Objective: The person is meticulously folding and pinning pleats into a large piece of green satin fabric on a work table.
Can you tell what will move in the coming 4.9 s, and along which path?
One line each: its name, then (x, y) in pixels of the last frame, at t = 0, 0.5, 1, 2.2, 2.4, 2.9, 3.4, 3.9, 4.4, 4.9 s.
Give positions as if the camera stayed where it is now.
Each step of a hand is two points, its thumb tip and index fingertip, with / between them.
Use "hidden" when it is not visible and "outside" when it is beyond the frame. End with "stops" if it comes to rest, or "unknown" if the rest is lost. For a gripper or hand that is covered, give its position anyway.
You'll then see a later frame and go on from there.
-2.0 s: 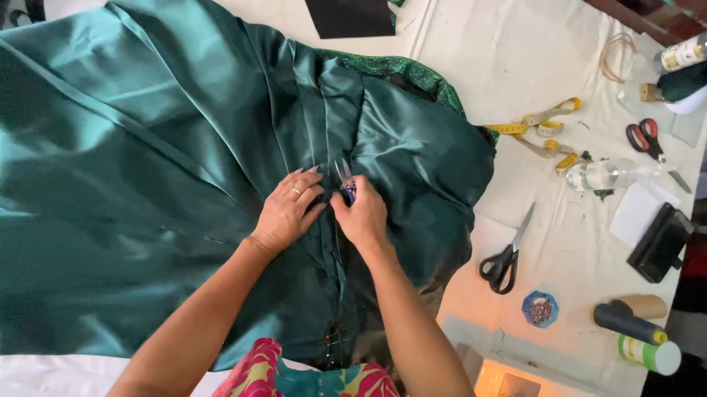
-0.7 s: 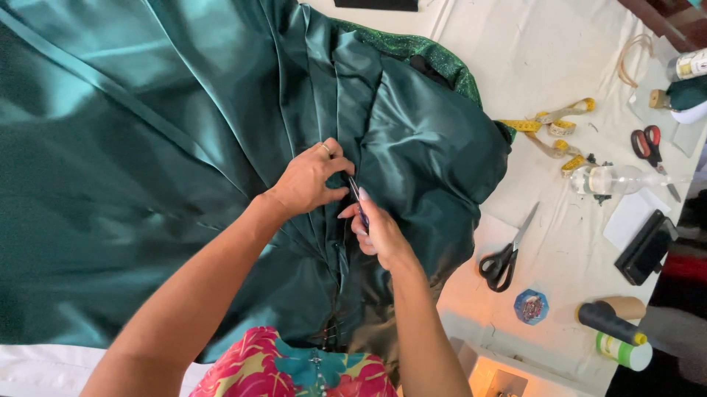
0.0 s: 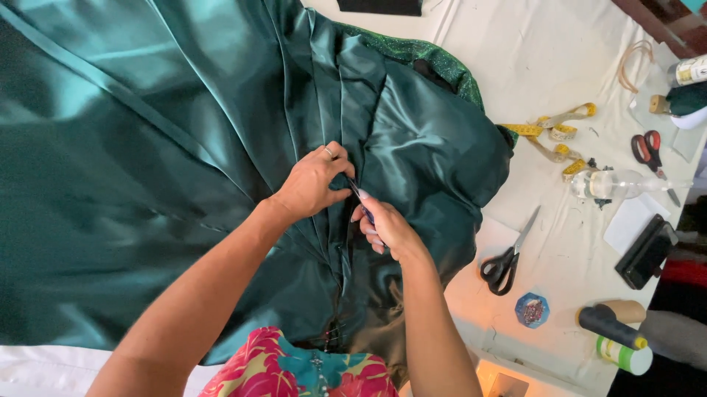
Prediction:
blue thread snips: (365, 205) (363, 202) (362, 201) (368, 179) (371, 178) (372, 180) (389, 181) (366, 198) (363, 191) (362, 189)
right hand: (361, 192)/(355, 216) (360, 190)/(355, 214) (359, 188)/(354, 213) (352, 180)/(365, 181) (361, 176)/(369, 177) (356, 183)/(367, 183) (368, 181)/(379, 183) (365, 181)/(355, 208) stops

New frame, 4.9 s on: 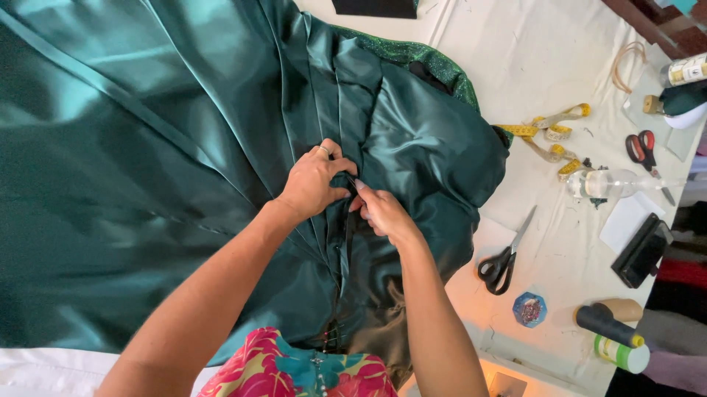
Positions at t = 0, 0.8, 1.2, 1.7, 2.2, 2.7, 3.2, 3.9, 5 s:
blue thread snips: (359, 191) (358, 192) (358, 192) (357, 191) (364, 188) (370, 202) (365, 189) stops
left hand: (347, 197)/(351, 177) (348, 197)/(351, 175) (347, 198)/(352, 176) (347, 198)/(353, 176) (343, 200)/(345, 158) (345, 199)/(345, 173) stops

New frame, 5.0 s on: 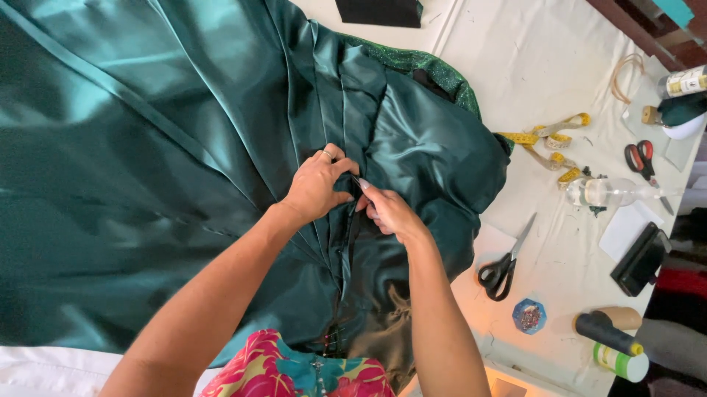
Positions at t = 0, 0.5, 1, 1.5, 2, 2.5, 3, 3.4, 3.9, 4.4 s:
blue thread snips: (365, 191) (361, 189) (360, 189) (360, 187) (367, 196) (363, 178) (369, 173) (410, 177) (481, 277) (468, 285)
left hand: (350, 203)/(351, 177) (350, 201)/(353, 176) (349, 203)/(353, 177) (349, 202)/(352, 176) (349, 202)/(353, 173) (350, 205)/(340, 160) (353, 210)/(338, 161) (352, 211)/(337, 162) (318, 181)/(303, 143) (356, 233)/(346, 188)
right hand: (363, 183)/(360, 208) (359, 183)/(358, 208) (360, 187)/(357, 210) (360, 192)/(366, 203) (357, 196)/(366, 202) (349, 181)/(358, 179) (354, 178)/(361, 179) (391, 176)/(396, 180) (475, 278)/(496, 272) (352, 343)/(352, 317)

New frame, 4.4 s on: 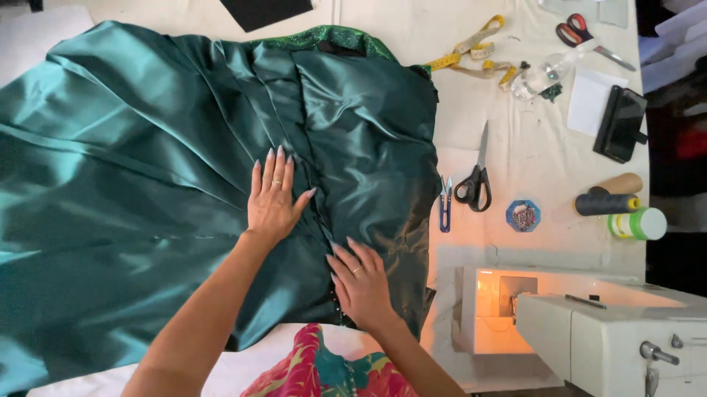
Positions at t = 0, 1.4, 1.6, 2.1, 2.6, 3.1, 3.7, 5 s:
left hand: (313, 191)/(289, 158) (312, 193)/(309, 165) (312, 194)/(308, 166) (311, 196)/(304, 166) (312, 193)/(305, 164) (312, 198)/(304, 166) (301, 192)/(299, 157) (257, 96)/(253, 73)
right hand: (332, 275)/(326, 256) (312, 169)/(318, 162) (316, 169)/(315, 165) (311, 166)/(316, 154) (322, 168)/(321, 159) (313, 168)/(312, 160) (315, 175)/(311, 161) (303, 182)/(307, 156)

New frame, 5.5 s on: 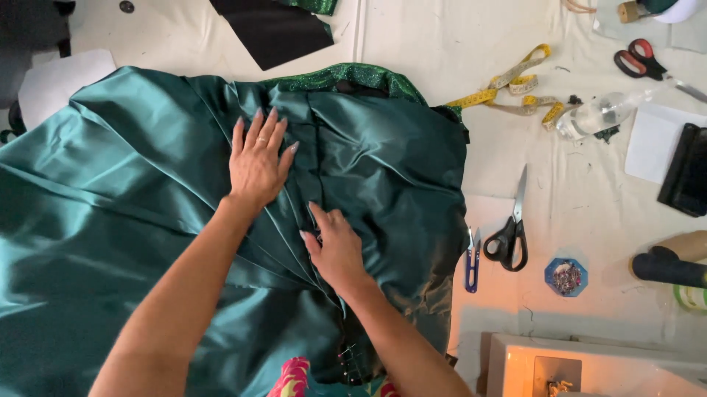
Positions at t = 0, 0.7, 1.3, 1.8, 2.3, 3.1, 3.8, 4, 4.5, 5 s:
blue thread snips: (472, 261) (472, 261) (472, 261) (472, 261) (473, 257) (438, 252) (351, 194) (362, 191) (365, 192) (349, 214)
green satin dress fabric: (226, 239) (235, 228) (231, 227) (231, 227) (242, 232) (210, 238) (213, 219) (217, 219) (210, 217) (212, 223)
left hand: (297, 144)/(285, 119) (251, 90)/(258, 66) (278, 119)/(279, 104) (317, 185)/(299, 144) (333, 245)/(326, 198) (309, 221)/(299, 202) (307, 213)/(294, 182) (307, 209)/(293, 183) (319, 215)/(301, 192) (331, 215)/(306, 193)
right hand: (307, 234)/(312, 203) (303, 235)/(310, 204) (307, 261)/(307, 236) (301, 298)/(303, 270) (472, 280)/(481, 265) (421, 267)/(423, 264) (320, 198)/(326, 201) (332, 197)/(336, 202) (329, 191)/(333, 195) (324, 199)/(329, 226)

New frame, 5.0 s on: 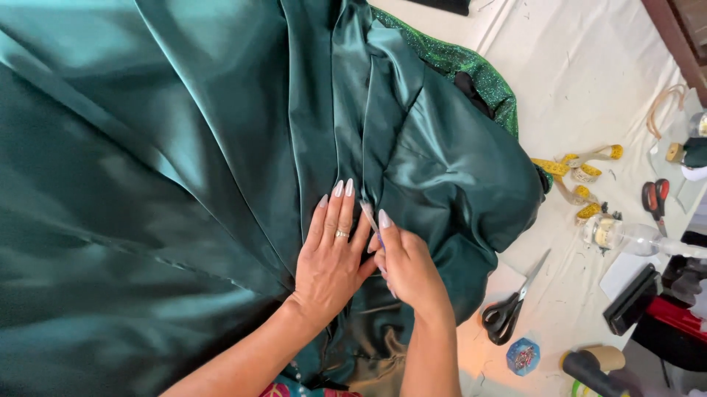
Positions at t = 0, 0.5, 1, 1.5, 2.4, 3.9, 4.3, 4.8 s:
blue thread snips: (377, 229) (378, 225) (376, 219) (373, 215) stops
right hand: (385, 219)/(371, 251) (386, 214)/(373, 249) (382, 211)/(373, 245) (381, 214)/(374, 248) (378, 213)/(374, 246) (370, 220)/(380, 246) stops

